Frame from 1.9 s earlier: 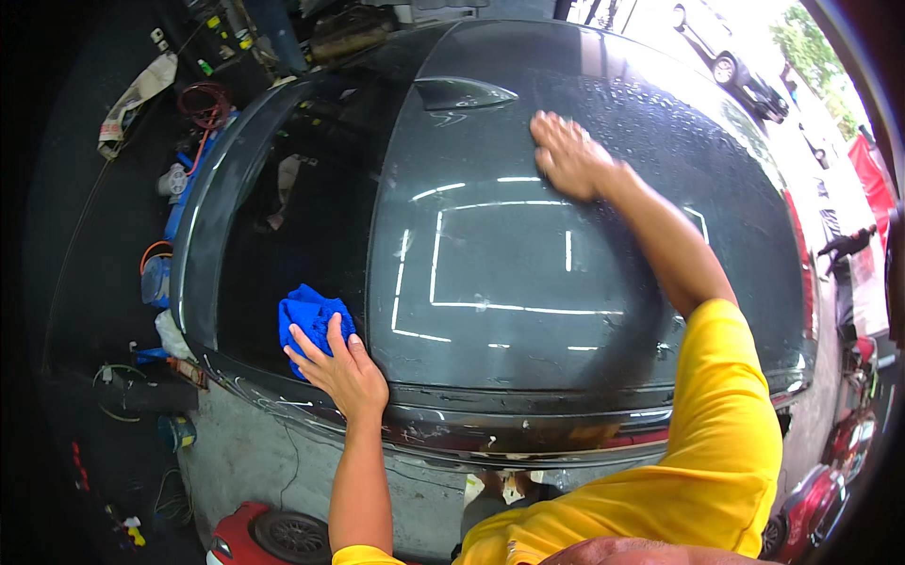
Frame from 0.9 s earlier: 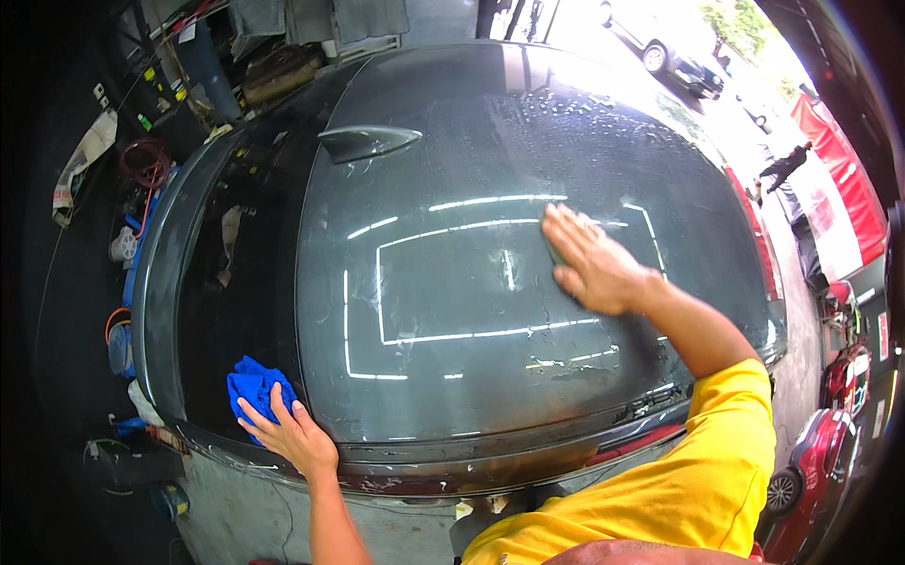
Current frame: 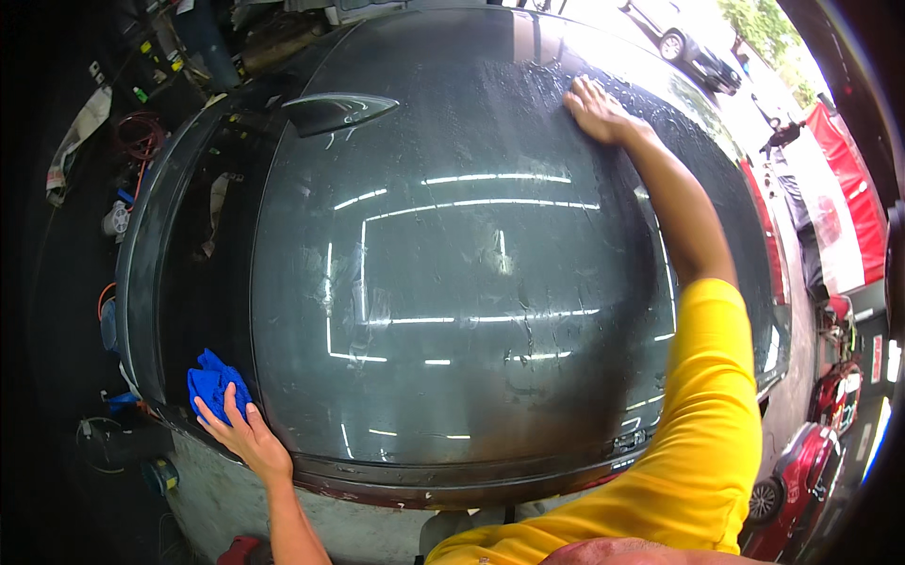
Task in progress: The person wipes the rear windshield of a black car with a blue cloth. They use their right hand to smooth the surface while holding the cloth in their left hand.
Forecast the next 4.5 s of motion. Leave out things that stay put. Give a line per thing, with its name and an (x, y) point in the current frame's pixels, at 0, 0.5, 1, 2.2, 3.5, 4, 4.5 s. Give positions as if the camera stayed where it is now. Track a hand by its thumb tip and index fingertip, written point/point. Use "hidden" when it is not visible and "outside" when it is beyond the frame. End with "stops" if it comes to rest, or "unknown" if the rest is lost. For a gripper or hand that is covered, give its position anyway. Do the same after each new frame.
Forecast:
blue cloth: (218, 387) (222, 392) (218, 388) (232, 387) (233, 398) (235, 391) (236, 389)
left hand: (245, 409)/(227, 388) (249, 409)/(230, 387) (247, 396)/(228, 375) (265, 390)/(242, 367) (265, 399)/(244, 377) (270, 391)/(248, 368) (274, 392)/(252, 368)
right hand: (566, 97)/(576, 80) (639, 270)/(643, 221) (598, 132)/(609, 109) (407, 140)/(422, 104) (336, 240)/(338, 196) (319, 199)/(336, 169) (312, 162)/(329, 129)

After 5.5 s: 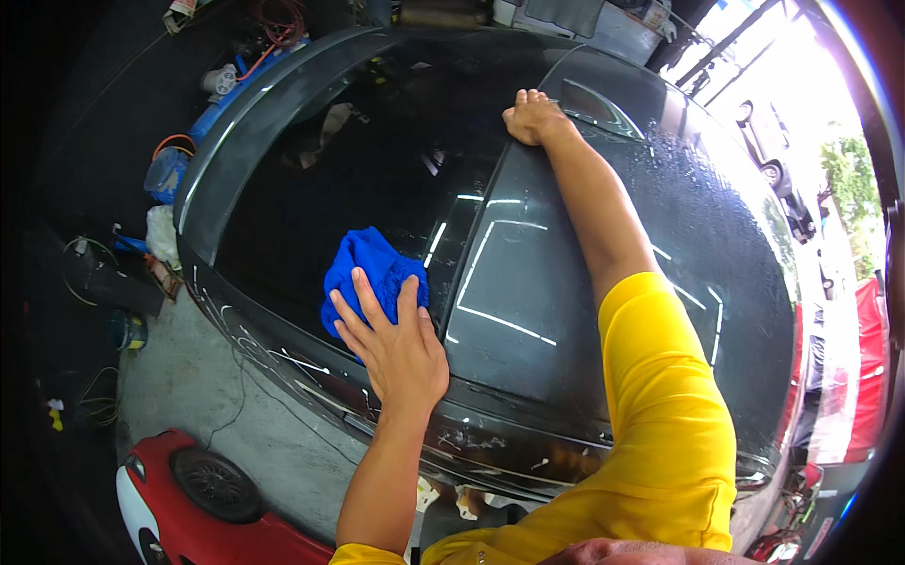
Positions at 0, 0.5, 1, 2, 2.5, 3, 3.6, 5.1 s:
right hand: (506, 108)/(525, 94) (504, 109)/(522, 93) (509, 89)/(528, 81) (499, 140)/(509, 144) (508, 138)/(527, 117) (522, 152)/(539, 128) (580, 405)/(539, 375) (605, 410)/(610, 356)

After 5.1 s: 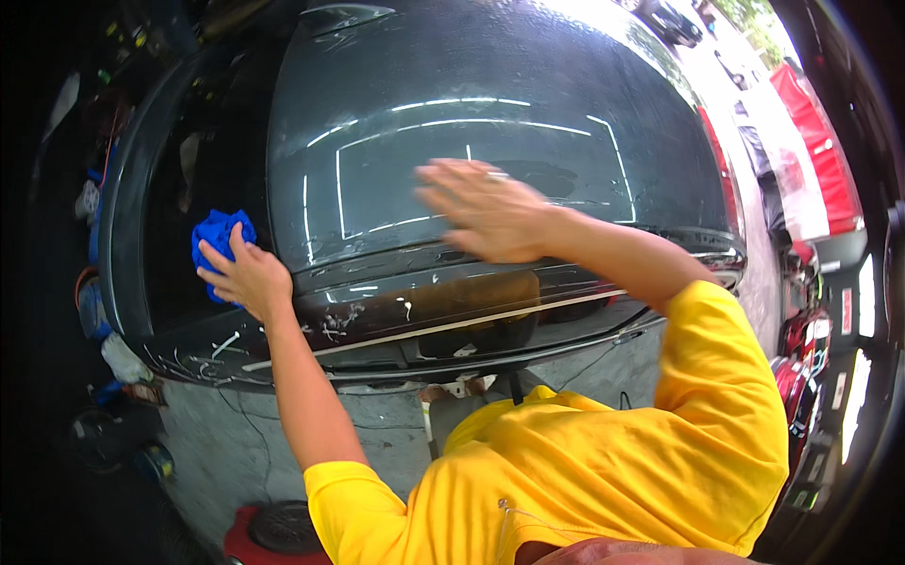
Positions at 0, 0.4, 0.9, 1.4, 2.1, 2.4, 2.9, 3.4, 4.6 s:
blue cloth: (222, 251) (210, 253) (212, 240) (205, 236) (190, 247) (186, 245) (190, 256) (208, 258) (217, 251)
left hand: (246, 245)/(233, 226) (231, 252)/(221, 231) (234, 243)/(222, 222) (219, 244)/(210, 224) (205, 251)/(196, 234) (195, 251)/(188, 229) (208, 262)/(197, 242) (228, 263)/(216, 241) (239, 256)/(227, 237)
right hand: (447, 234)/(423, 186) (400, 239)/(385, 197) (421, 207)/(425, 152) (668, 200)/(679, 187) (670, 183)/(687, 184) (704, 196)/(714, 198) (567, 186)/(581, 150) (569, 162)/(575, 125) (493, 195)/(492, 146)

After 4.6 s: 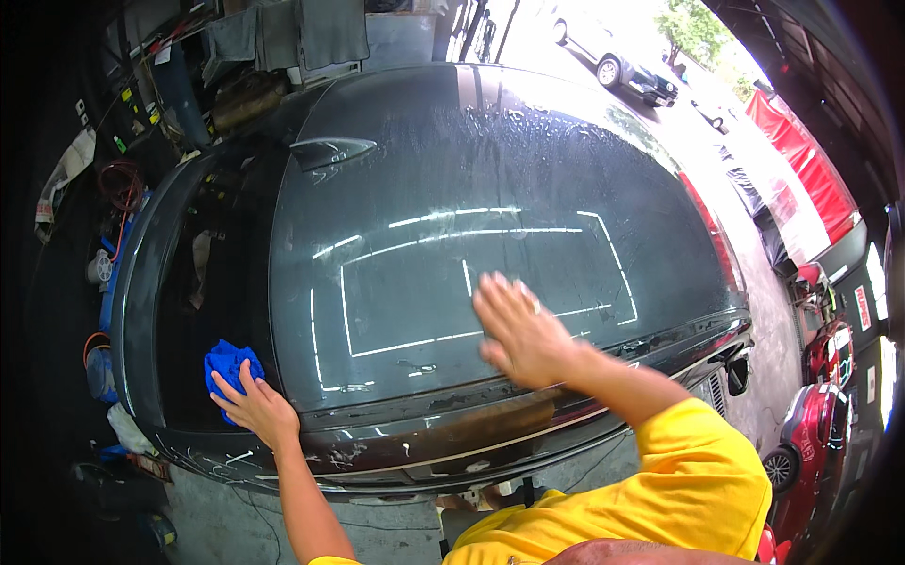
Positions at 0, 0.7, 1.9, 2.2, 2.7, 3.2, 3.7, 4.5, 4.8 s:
blue cloth: (232, 376) (233, 378) (246, 365) (237, 371) (242, 363) (243, 358) (247, 355) (243, 369) (245, 361)
left hand: (253, 383)/(241, 364) (256, 383)/(244, 363) (285, 343)/(264, 328) (279, 354)/(256, 339) (274, 354)/(252, 343) (276, 348)/(255, 336) (279, 347)/(258, 336) (275, 354)/(257, 341) (275, 347)/(261, 332)
right hand: (485, 343)/(482, 293) (476, 355)/(472, 302) (409, 197)/(407, 170) (448, 308)/(428, 269) (380, 220)/(383, 190) (351, 199)/(359, 173) (334, 206)/(340, 182) (308, 312)/(303, 278) (300, 296)/(294, 266)

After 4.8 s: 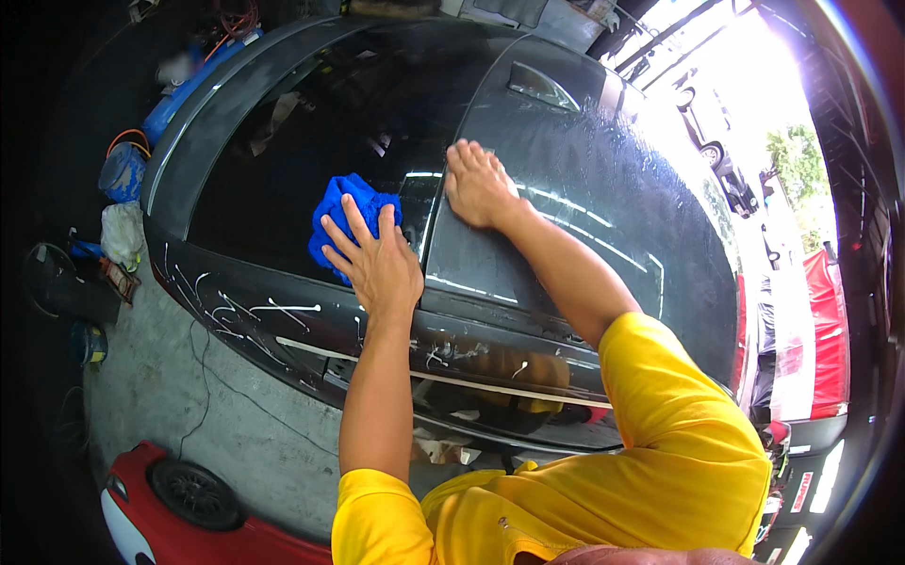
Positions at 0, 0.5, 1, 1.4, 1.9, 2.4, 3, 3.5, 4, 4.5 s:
blue cloth: (353, 226) (347, 228) (343, 227) (350, 225) (343, 224) (330, 222) (360, 235) stops
left hand: (395, 228)/(385, 205) (389, 237)/(378, 213) (382, 231)/(373, 208) (381, 227)/(372, 203) (371, 227)/(363, 204) (357, 225)/(349, 202) outside outside (430, 245)/(400, 223) (426, 247)/(398, 220)
right hand: (450, 194)/(454, 164) (474, 127)/(479, 115) (433, 238)/(433, 201) (485, 306)/(460, 281) (608, 334)/(584, 311) (579, 317)/(569, 284) (642, 317)/(644, 288) (643, 309)/(645, 280) (540, 299)/(533, 259) (638, 347)/(634, 314)

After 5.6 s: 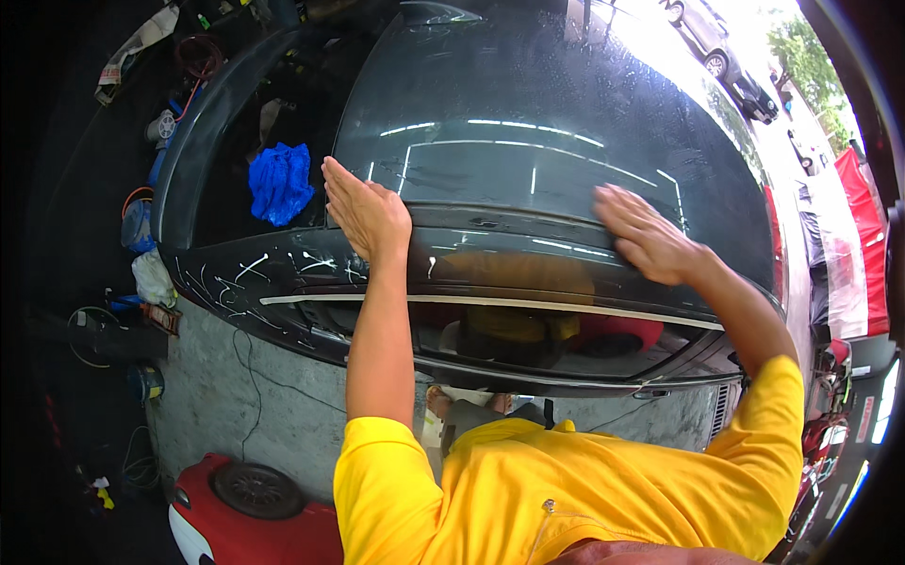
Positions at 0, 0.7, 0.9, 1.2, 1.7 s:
left hand: (364, 178)/(322, 162) (359, 151)/(318, 161) (352, 156)/(310, 165) (342, 160)/(299, 169) (347, 159)/(307, 160)
right hand: (615, 241)/(593, 202) (687, 229)/(696, 205) (647, 207)/(664, 185) (687, 224)/(699, 203) (552, 149)/(564, 118)

